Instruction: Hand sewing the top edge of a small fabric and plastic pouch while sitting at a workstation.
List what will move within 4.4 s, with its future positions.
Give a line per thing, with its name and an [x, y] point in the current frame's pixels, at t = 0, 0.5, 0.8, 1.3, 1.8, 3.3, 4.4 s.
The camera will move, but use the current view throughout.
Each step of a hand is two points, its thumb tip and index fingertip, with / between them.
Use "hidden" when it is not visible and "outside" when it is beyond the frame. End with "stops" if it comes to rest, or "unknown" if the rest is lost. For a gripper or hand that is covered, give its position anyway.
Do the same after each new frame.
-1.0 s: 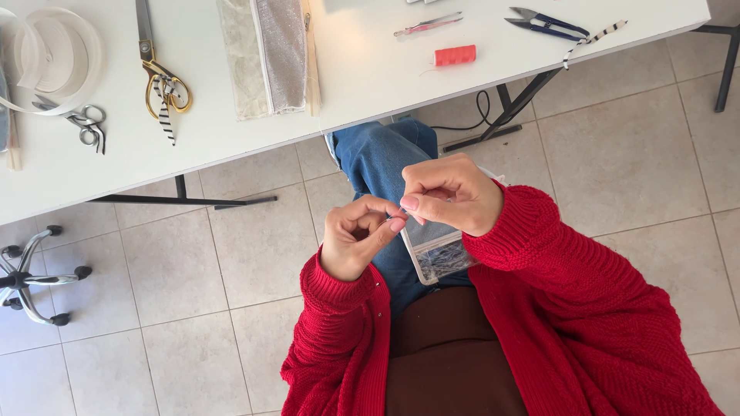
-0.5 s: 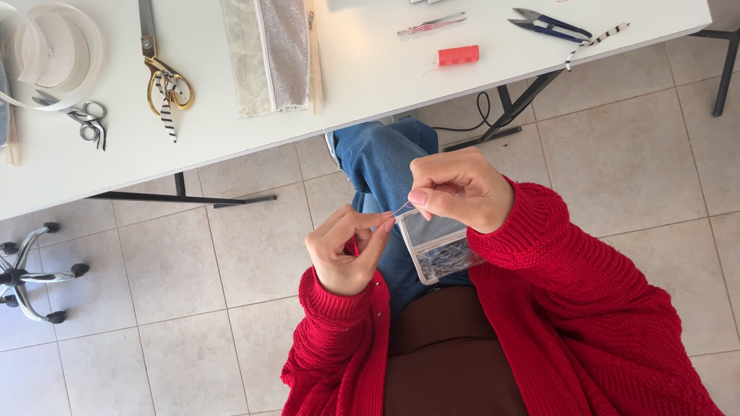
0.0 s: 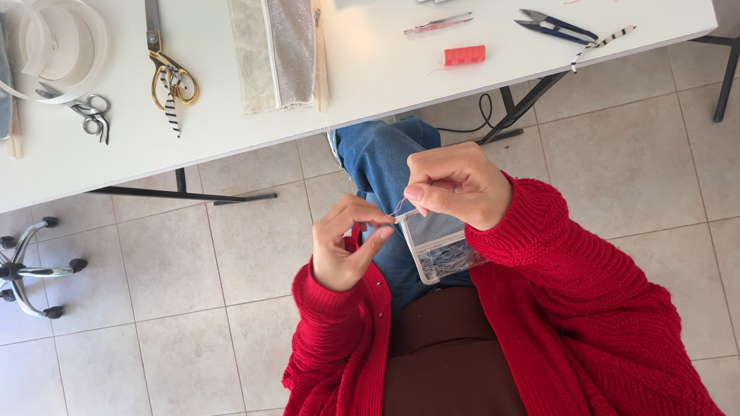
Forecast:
clear plastic and blue fabric pouch with white trim: [446, 239] [446, 239] [446, 239] [446, 239] [446, 239] [446, 239] [429, 217]
sewing needle with pink thread: [401, 203] [404, 198] [406, 192] [407, 198] [394, 208] [414, 178] [409, 204]
left hand: [390, 228]/[391, 217] [408, 215]/[390, 191] [402, 216]/[401, 205] [389, 233]/[383, 229] [385, 196]/[395, 198] [314, 227]/[304, 248] [393, 213]/[392, 209]
right hand: [410, 190]/[431, 216] [406, 189]/[425, 216] [414, 181]/[431, 209] [423, 175]/[442, 203] [401, 223]/[420, 240] [455, 171]/[442, 177] [414, 200]/[411, 200]

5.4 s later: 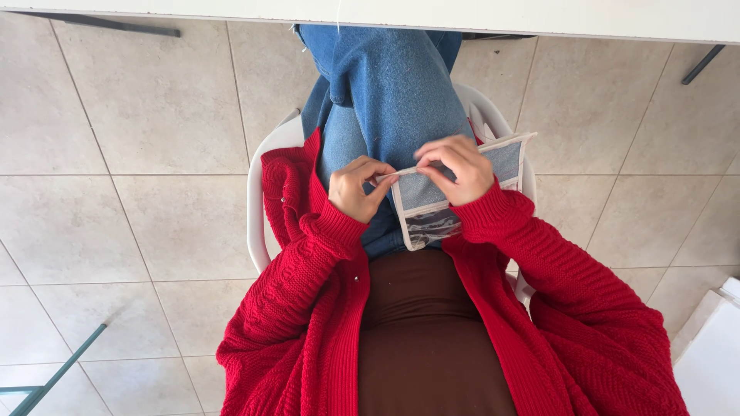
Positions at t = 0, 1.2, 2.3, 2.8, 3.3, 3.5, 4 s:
clear plastic and blue fabric pouch with white trim: [451, 199] [478, 181] [486, 221] [488, 212] [489, 206] [486, 197] [448, 165]
sewing needle with pink thread: [415, 165] [413, 192] [440, 236] [440, 229] [441, 223] [441, 220] [430, 178]
left hand: [395, 175]/[394, 173] [406, 197]/[403, 195] [416, 238]/[429, 235] [415, 244]/[422, 246] [416, 244]/[423, 244] [412, 240]/[422, 243] [390, 187]/[391, 181]
right hand: [419, 162]/[422, 165] [418, 189]/[418, 189] [447, 225]/[448, 225] unknown

